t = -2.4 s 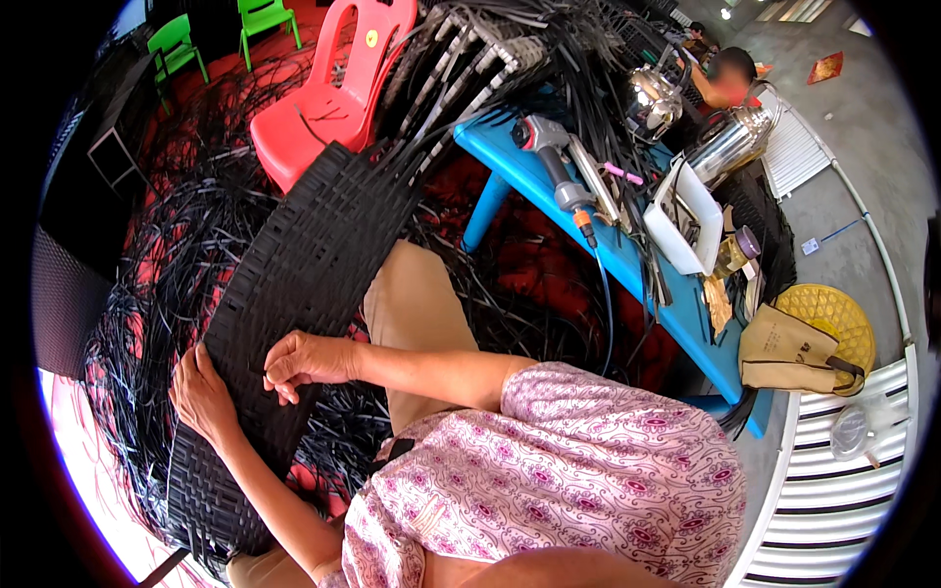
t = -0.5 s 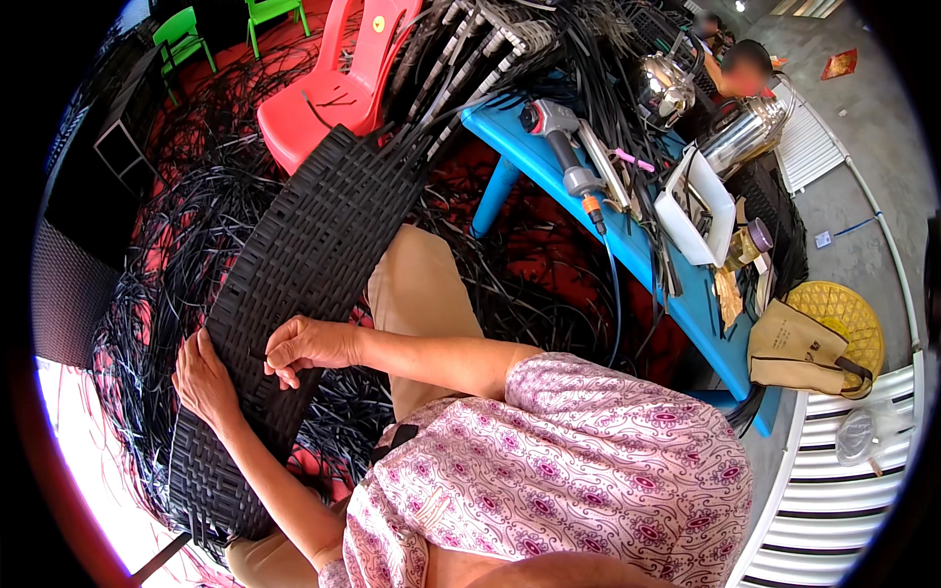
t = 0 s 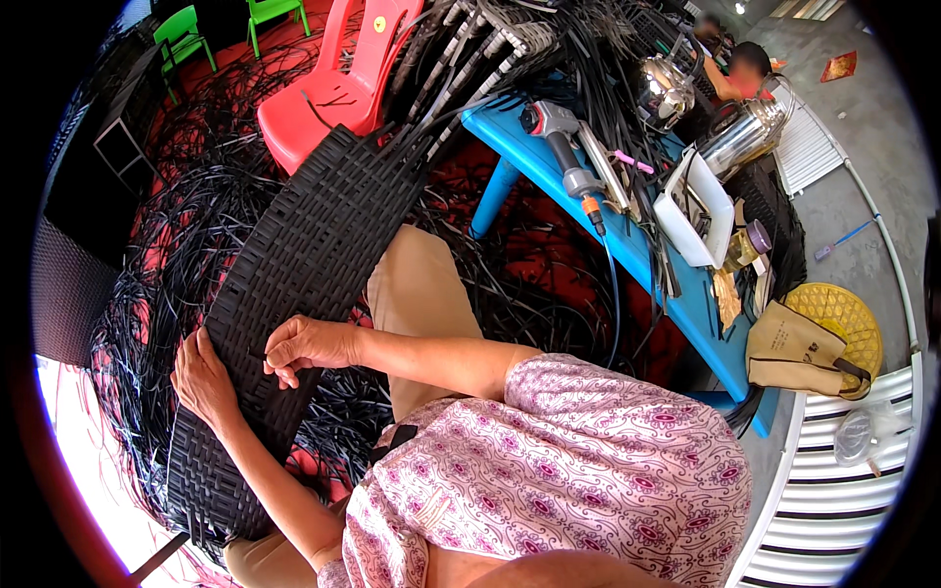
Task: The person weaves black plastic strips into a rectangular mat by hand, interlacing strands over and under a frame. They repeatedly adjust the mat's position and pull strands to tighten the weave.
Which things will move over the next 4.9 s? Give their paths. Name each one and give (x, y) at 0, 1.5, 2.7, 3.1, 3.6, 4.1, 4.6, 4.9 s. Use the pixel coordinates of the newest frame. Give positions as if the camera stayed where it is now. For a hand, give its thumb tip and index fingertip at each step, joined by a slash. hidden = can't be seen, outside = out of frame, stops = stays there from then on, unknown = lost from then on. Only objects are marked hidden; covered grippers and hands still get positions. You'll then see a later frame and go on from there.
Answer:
black woven mat panel: (287, 291) (288, 290) (283, 295) (284, 295) (283, 294) (255, 332) (246, 389) (238, 388)
black plastic weaving strip: hidden (262, 358) (261, 360) (261, 356) (263, 357) (265, 351) (268, 344) (259, 393)
left hand: (200, 332)/(195, 334) (199, 333)/(192, 333) (198, 335)/(193, 335) (200, 333)/(195, 337) (202, 331)/(196, 334) (173, 361)/(162, 343) (265, 443)/(239, 430) (283, 419)/(259, 407)

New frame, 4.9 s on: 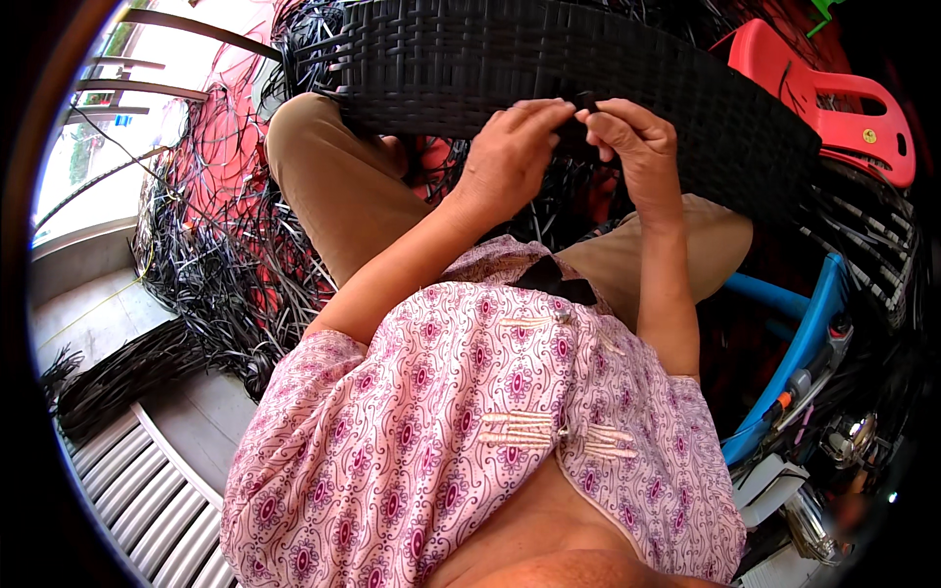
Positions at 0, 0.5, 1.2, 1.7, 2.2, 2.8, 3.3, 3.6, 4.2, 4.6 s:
black plastic weaving strip: (582, 103) (537, 100) (537, 97) (528, 97) (526, 89) (518, 90) (530, 92) stops
left hand: (550, 135)/(559, 103) (519, 85)/(497, 77) (517, 79)/(502, 77) (501, 77)/(496, 73) (509, 81)/(502, 73) (511, 85)/(504, 83) (513, 90)/(509, 78) (505, 92)/(509, 73) (519, 98)/(515, 70) (510, 95)/(520, 75)
right hand: (593, 113)/(582, 111) (548, 100)/(554, 104) (546, 98)/(552, 102) (542, 93)/(551, 102) (534, 87)/(547, 88) (525, 83)/(537, 81) (541, 94)/(546, 86) stops

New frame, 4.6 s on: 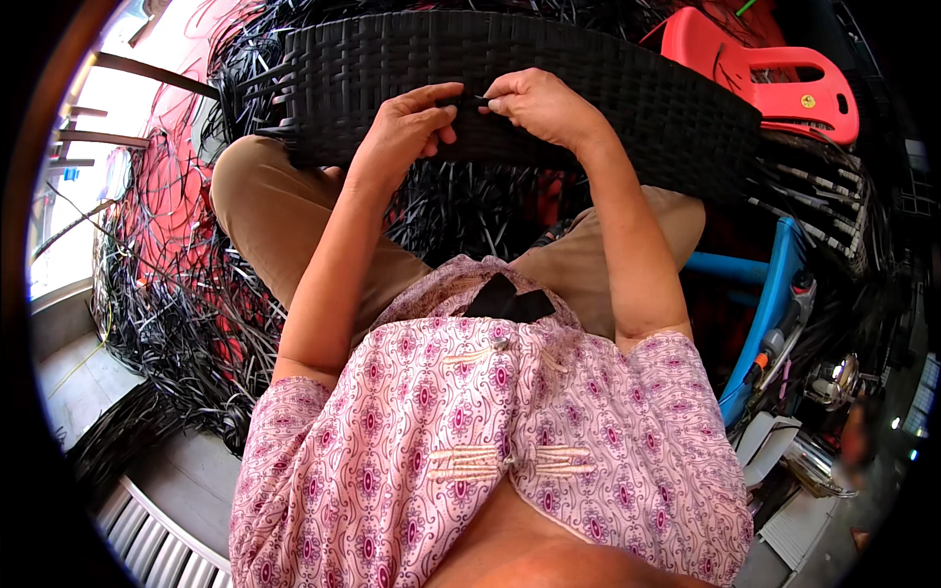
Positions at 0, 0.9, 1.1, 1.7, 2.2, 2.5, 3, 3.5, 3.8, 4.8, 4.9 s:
black plastic weaving strip: (473, 100) (475, 102) (476, 104) (467, 100) (460, 98) (462, 101) (339, 123) (431, 85) (438, 96) (422, 101) (421, 102)
left hand: (453, 110)/(459, 89) (457, 107)/(458, 100) (454, 100)/(459, 102) (455, 110)/(458, 100) (448, 107)/(445, 94) (439, 103)/(433, 107) (308, 133)/(311, 139) (409, 95)/(395, 91) (420, 97)/(399, 94) (410, 99)/(402, 94) (406, 100)/(402, 97)
right hand: (487, 104)/(483, 100) (490, 106)/(491, 102) (493, 106)/(489, 104) (482, 103)/(478, 93) (476, 104)/(466, 98) (480, 113)/(476, 79) (440, 100)/(432, 68) (456, 80)/(449, 82) (454, 91)/(453, 92) (433, 94)/(445, 94) (432, 97)/(444, 94)

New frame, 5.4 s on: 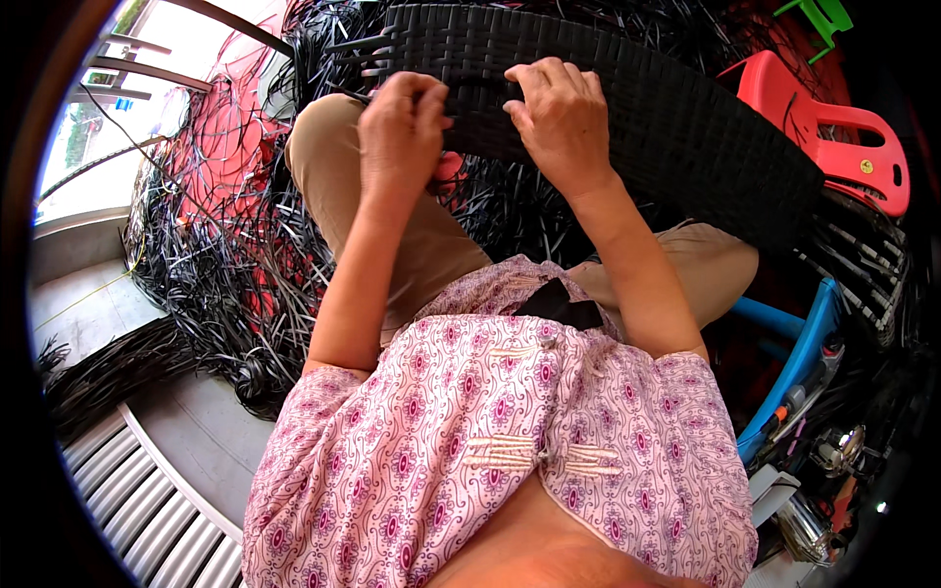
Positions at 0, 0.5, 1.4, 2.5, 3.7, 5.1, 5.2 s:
black woven mat panel: (617, 100) (611, 108) (614, 105) (607, 103) (607, 102) (595, 101) (589, 96)
black plastic weaving strip: (468, 82) (465, 94) (479, 104) (460, 90) (446, 84) (412, 94) (385, 80)
left hand: (437, 90)/(436, 88) (430, 79)/(439, 83) (458, 87)/(452, 83) (443, 87)/(437, 86) (432, 83)/(418, 82) (399, 86)/(397, 90) (361, 83)/(361, 86)
right hand: (514, 105)/(516, 79) (492, 106)/(487, 99) (503, 97)/(507, 101) (473, 90)/(490, 89) (455, 79)/(468, 84) (434, 94)/(438, 71) (438, 88)/(431, 53)

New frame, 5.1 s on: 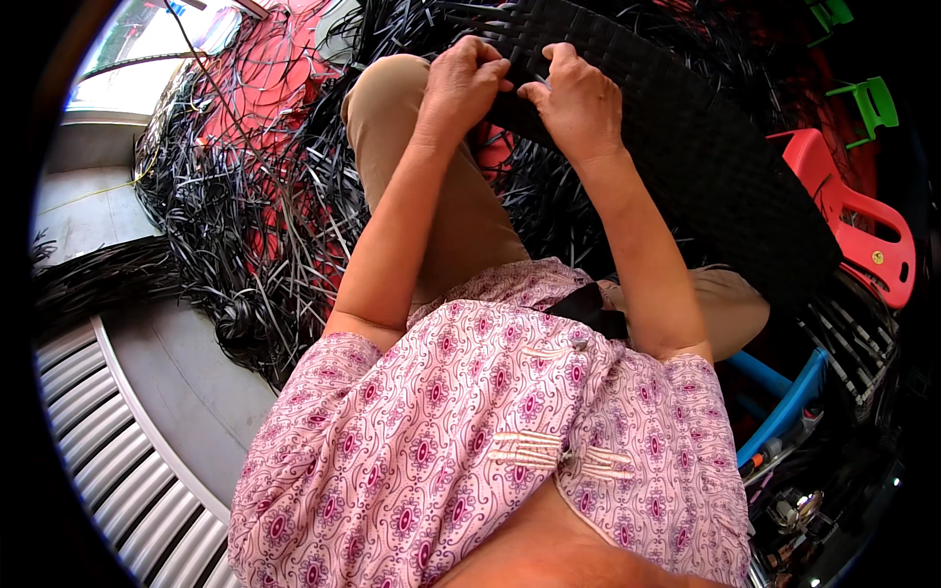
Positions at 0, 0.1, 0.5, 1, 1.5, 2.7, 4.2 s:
black woven mat panel: (688, 140) (688, 134) (687, 136) (690, 139) (684, 137) (679, 135) (670, 149)
black plastic weaving strip: (512, 73) (494, 51) (501, 36) (514, 58) (503, 64) (492, 49) hidden
left hand: (502, 61)/(497, 64) (470, 44)/(467, 48) (477, 32)/(477, 30) (501, 57)/(482, 52) (488, 53)/(483, 47) (483, 48)/(485, 48) (437, 26)/(435, 34)
right hand: (535, 81)/(546, 60) (543, 76)/(551, 42) (512, 43)/(509, 45) (530, 55)/(534, 63) (515, 59)/(526, 64) (501, 58)/(513, 61) (721, 206)/(747, 201)

